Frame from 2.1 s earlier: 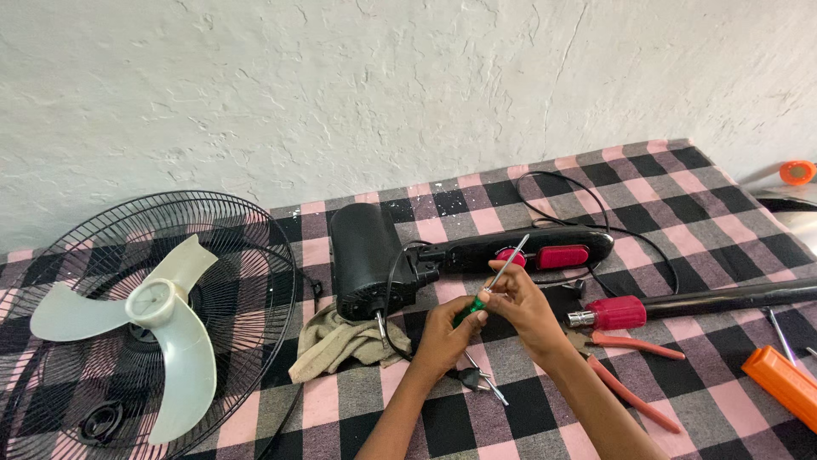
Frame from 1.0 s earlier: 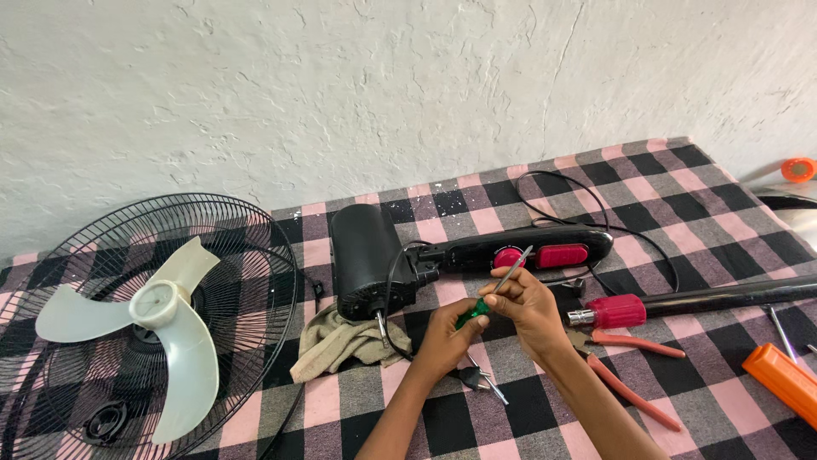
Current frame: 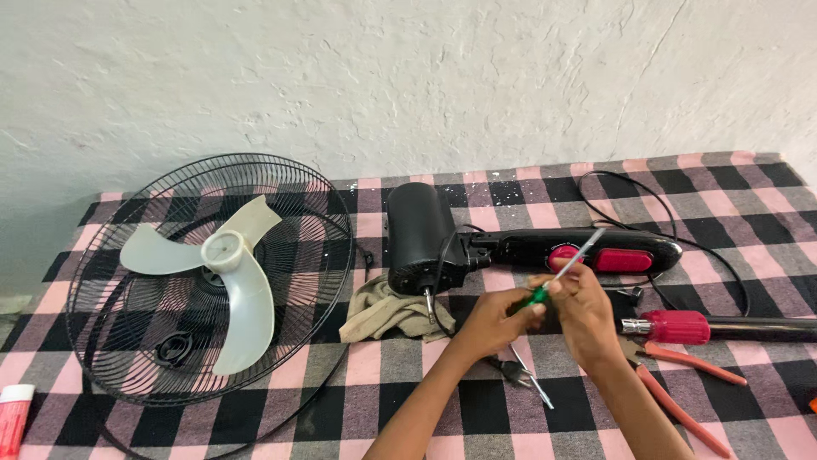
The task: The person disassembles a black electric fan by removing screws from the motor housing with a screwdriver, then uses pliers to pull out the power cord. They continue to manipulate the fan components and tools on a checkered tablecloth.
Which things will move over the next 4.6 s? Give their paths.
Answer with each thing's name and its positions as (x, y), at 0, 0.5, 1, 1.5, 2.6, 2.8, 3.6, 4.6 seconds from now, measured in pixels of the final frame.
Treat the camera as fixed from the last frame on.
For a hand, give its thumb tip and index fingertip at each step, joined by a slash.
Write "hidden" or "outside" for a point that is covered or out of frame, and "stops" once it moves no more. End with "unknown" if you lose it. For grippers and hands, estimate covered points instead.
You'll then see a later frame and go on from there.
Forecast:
green-handled screwdriver: (540, 295) (484, 383) (777, 206) (647, 348) (561, 358) (577, 352) (615, 286) (532, 236)
black power cord with plug: (654, 225) (456, 333) (670, 218) (633, 215) stops
flat metal screwdriver bit: (577, 256) (453, 307) (551, 289) (647, 270) (583, 294) (611, 275) (556, 238) hidden
left hand: (541, 310)/(541, 310) (431, 242)/(452, 248) (401, 217)/(416, 227) (500, 268)/(485, 231) (499, 274)/(499, 254) (506, 275)/(501, 240) (513, 294)/(499, 242) (515, 320)/(487, 295)
right hand: (561, 284)/(560, 265) (434, 352)/(444, 319) (797, 137)/outside (618, 303)/(621, 292) (549, 310)/(558, 296) (575, 317)/(578, 277) (600, 295)/(604, 261) (541, 259)/(527, 253)

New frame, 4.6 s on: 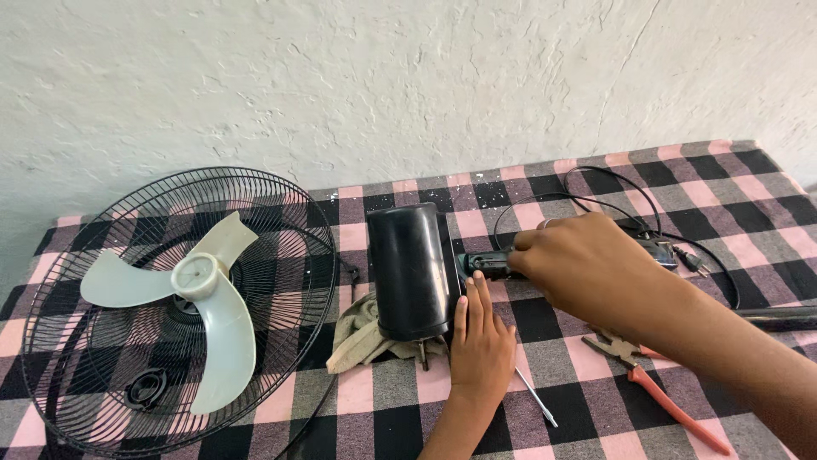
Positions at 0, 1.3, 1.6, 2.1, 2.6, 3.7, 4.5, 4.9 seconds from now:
green-handled screwdriver: (534, 250) (505, 239) (508, 236) (481, 250) (479, 244) (588, 329) (588, 378) (585, 355)
black fan motor with control housing: (483, 266) (481, 265) (474, 269) (466, 273) (465, 273) (477, 260) (498, 257) (498, 257)
flat metal screwdriver bit: hidden (482, 253) (481, 253) hidden hidden (516, 311) (467, 297) (528, 316)
left hand: (513, 329)/(483, 305) (503, 325)/(482, 307) (502, 329)/(486, 313) (495, 326)/(478, 311) (493, 326)/(477, 323) (522, 324)/(503, 300) (456, 288)/(471, 298) (527, 302)/(524, 287)
right hand: (544, 275)/(529, 268) (512, 257)/(531, 236) (520, 242)/(512, 231) (505, 269)/(506, 259) (498, 240)/(506, 235) (587, 305)/(588, 311) (577, 384)/(586, 370) (567, 364)/(573, 348)

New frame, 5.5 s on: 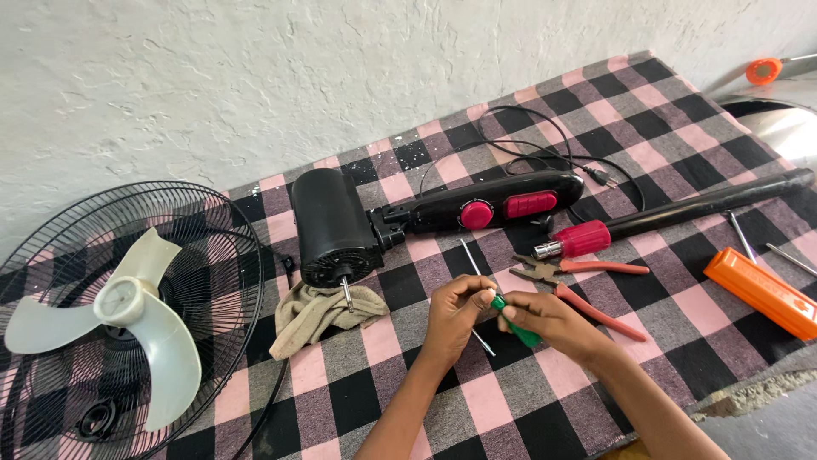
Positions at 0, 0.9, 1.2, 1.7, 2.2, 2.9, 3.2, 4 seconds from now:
green-handled screwdriver: (514, 321) (489, 297) (484, 286) (474, 293) (474, 291) (451, 307) (441, 306) (439, 283)
metal screwdriver bit: (742, 236) (742, 236) (742, 236) (742, 236) (742, 236) (742, 236) (757, 232) (489, 183)
left hand: (492, 292)/(496, 292) (461, 277)/(465, 271) (452, 274)/(456, 266) (447, 275)/(449, 266) (445, 277)/(449, 270) (425, 278)/(444, 269) (434, 277)/(439, 260) (458, 279)/(448, 261)
right hand: (503, 306)/(498, 323) (514, 281)/(489, 297) (496, 292)/(484, 293) (490, 294)/(490, 275) (479, 313)/(493, 291) (735, 217)/(750, 231) (743, 243)/(752, 244) (487, 193)/(484, 189)

